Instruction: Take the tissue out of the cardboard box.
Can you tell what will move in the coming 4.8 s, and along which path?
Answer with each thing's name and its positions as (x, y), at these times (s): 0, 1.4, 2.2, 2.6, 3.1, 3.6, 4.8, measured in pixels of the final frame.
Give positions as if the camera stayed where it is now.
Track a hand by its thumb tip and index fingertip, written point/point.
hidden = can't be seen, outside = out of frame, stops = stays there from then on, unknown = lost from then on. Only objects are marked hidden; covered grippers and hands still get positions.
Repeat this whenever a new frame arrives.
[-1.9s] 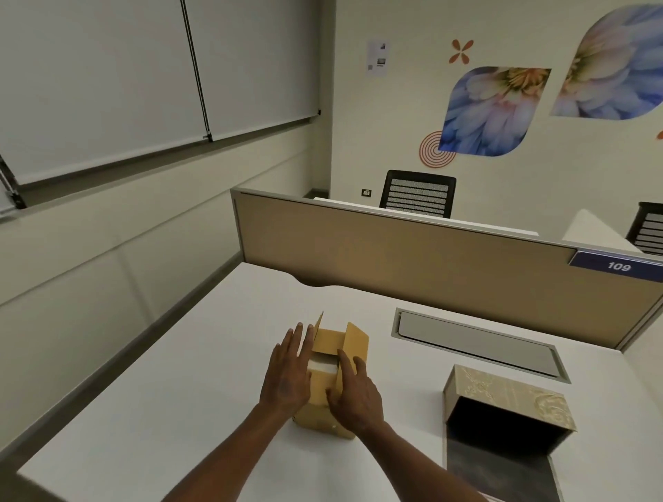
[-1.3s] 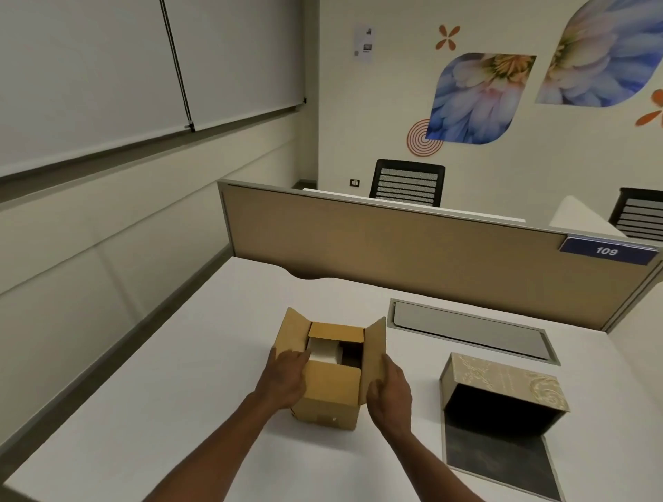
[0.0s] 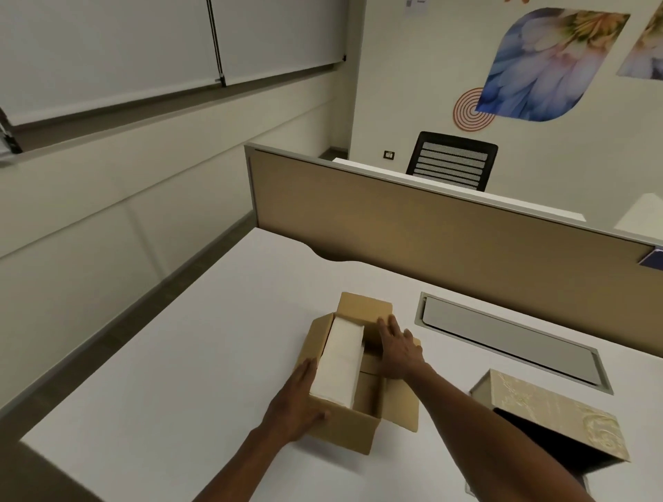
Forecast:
brown cardboard box: (354, 375) (369, 368) (369, 368) (369, 366) (369, 365) (341, 380) (347, 369)
stack of white tissues: (340, 361) (338, 361) (337, 359) (337, 359) (337, 358) (357, 350) (393, 377)
left hand: (328, 407)/(311, 354) (329, 409)/(318, 356) (329, 408)/(317, 356) (330, 407)/(316, 355) (329, 411)/(306, 352) (351, 410)/(309, 343) (356, 359)/(350, 356)
right hand: (379, 364)/(380, 319) (333, 350)/(348, 369) (334, 347)/(354, 365) (334, 348)/(363, 360) (328, 350)/(336, 355) (355, 337)/(356, 340) (440, 355)/(440, 356)

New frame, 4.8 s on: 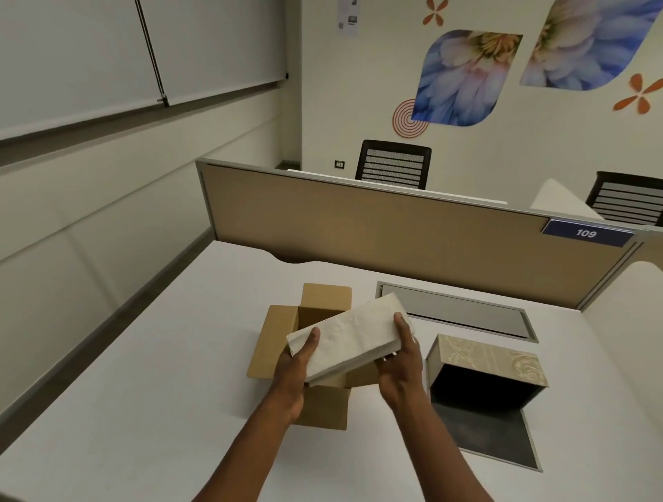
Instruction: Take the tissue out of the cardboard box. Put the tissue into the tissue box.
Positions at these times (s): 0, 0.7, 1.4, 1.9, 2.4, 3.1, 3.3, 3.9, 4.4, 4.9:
stack of white tissues: (350, 338) (383, 377) (482, 446) (488, 477) (486, 474) (495, 478) (489, 480) (481, 483) (482, 461) (492, 418)
left hand: (319, 332)/(315, 334) (349, 350)/(350, 360) (467, 423)/(420, 390) (453, 497)/(449, 432) (449, 491)/(447, 439) (457, 500)/(473, 424) (451, 500)/(461, 433) (439, 494)/(443, 444) (449, 443)/(434, 424) (466, 395)/(459, 401)
right hand: (389, 319)/(392, 323) (419, 356)/(417, 361) (513, 448)/(508, 437) outside/(530, 463) outside/(520, 469) outside/(523, 434) outside/(512, 453) outside/(513, 465) (531, 489)/(532, 463) (537, 415)/(525, 422)

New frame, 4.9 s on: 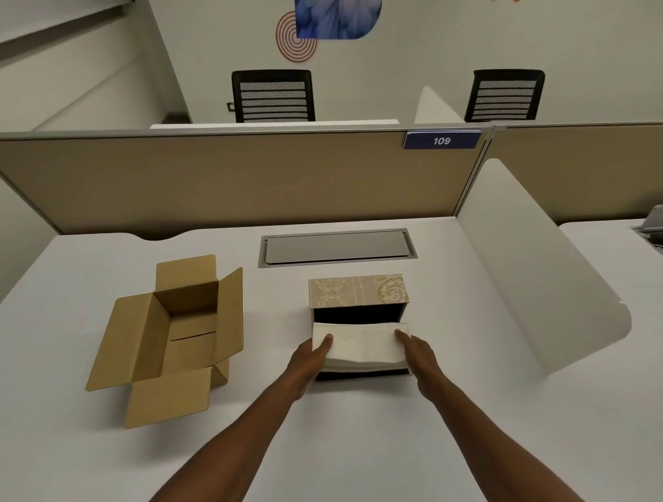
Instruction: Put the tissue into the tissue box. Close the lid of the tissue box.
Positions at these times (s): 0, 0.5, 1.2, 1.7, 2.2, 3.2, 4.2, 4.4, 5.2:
stack of white tissues: (360, 347) (360, 335) (360, 333) (358, 334) (359, 334) (358, 333) (359, 339) (362, 342) (364, 347)
beige patterned tissue box with hinged lid: (357, 307) (357, 307) (357, 307) (357, 307) (357, 307) (357, 307) (357, 310) (359, 314) (358, 328)
left hand: (331, 335)/(332, 340) (326, 321)/(320, 328) (315, 324)/(315, 330) (316, 325)/(319, 335) (316, 324)/(321, 338) (364, 369)/(360, 331) (363, 370)/(361, 325) (363, 372)/(362, 328) (361, 375)/(359, 334)
right hand: (398, 331)/(393, 339) (400, 324)/(392, 329) (402, 323)/(393, 326) (406, 318)/(394, 330) (406, 316)/(396, 336) (402, 315)/(396, 338) (347, 311)/(355, 279) (348, 319)/(356, 283) (334, 325)/(350, 308)

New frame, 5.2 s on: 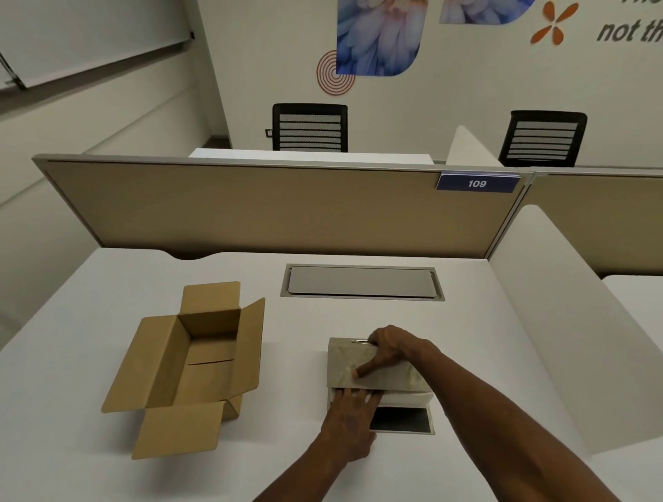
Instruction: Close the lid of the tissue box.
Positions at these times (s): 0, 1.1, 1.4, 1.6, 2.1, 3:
beige patterned tissue box with hinged lid: (377, 372) (383, 385) (383, 388) (383, 390) (383, 394) (380, 396)
left hand: (378, 428)/(379, 382) outside/(325, 473) outside/(320, 478) (336, 485)/(325, 452) (347, 432)/(333, 392) (336, 426)/(337, 385)
right hand: (354, 370)/(371, 352) (355, 404)/(355, 357) (362, 407)/(367, 377) (365, 411)/(378, 387) (364, 426)/(374, 383) (389, 424)/(417, 382)

